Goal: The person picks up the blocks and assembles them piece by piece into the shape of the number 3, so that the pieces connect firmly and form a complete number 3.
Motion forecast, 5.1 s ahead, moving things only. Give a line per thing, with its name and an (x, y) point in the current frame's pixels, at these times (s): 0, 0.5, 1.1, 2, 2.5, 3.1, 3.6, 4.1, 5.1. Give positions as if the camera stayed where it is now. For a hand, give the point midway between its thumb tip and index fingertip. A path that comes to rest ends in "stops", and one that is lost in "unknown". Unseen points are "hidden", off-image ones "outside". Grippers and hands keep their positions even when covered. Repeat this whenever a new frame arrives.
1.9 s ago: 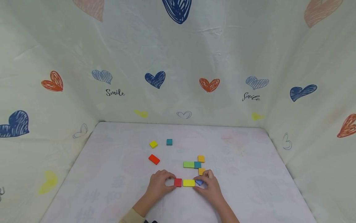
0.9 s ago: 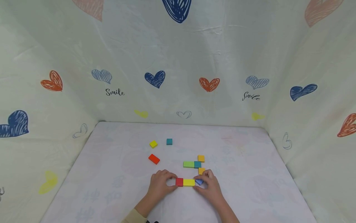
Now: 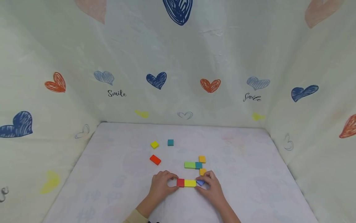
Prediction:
teal square block: (171, 142) (171, 142) (171, 142) (171, 142) (170, 143) (170, 145) (173, 148) (181, 148) (198, 148)
left hand: (177, 185) (173, 187) (166, 169) (161, 155) (161, 155) (161, 155) (163, 156) (170, 157) (183, 161)
right hand: (193, 185) (196, 184) (191, 166) (173, 150) (169, 148) (168, 149) (170, 150) (178, 151) (194, 151)

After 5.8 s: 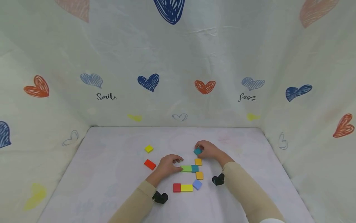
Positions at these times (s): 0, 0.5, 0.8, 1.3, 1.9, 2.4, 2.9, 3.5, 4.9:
left hand: (181, 167) (181, 168) (180, 169) (180, 170) (180, 170) (180, 170) (180, 171) (180, 171) (162, 164)
right hand: (195, 154) (197, 152) (198, 151) (198, 151) (197, 153) (197, 154) (197, 155) (196, 155) (183, 158)

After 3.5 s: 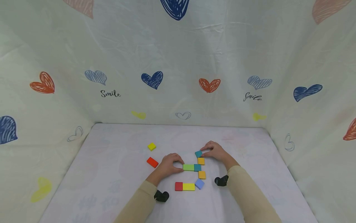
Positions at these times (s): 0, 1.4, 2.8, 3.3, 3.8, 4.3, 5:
red-orange rectangular block: (152, 162) hidden (153, 164) (154, 165) (163, 161) (174, 157) (184, 153)
left hand: (182, 169) (165, 163) (148, 167) (149, 168) (159, 164) (170, 159) (180, 155)
right hand: (199, 154) (186, 157) (168, 179) (170, 177) (179, 166) (191, 157) (198, 157)

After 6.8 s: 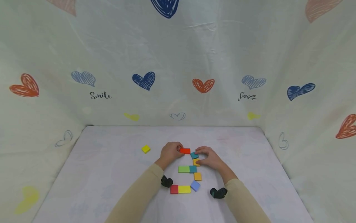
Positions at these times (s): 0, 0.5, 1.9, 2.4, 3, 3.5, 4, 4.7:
left hand: (181, 153) (181, 153) (169, 153) (158, 153) (146, 153) stops
right hand: (193, 159) (193, 159) (193, 158) (189, 154) (174, 157) (168, 161) (168, 162) (177, 157)

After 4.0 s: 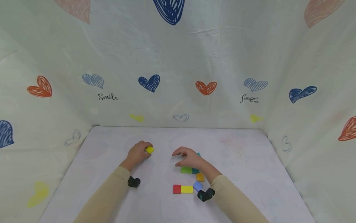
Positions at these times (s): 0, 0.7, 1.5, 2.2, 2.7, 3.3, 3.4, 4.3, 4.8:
yellow square block: (150, 149) (151, 150) (165, 151) (174, 153) (175, 153) (174, 153) (174, 153) (179, 151) (180, 151)
left hand: (148, 153) (150, 153) (164, 153) (173, 156) (174, 156) (170, 155) (170, 155) (175, 154) (176, 154)
right hand: (172, 162) (180, 157) (193, 156) (196, 158) stops

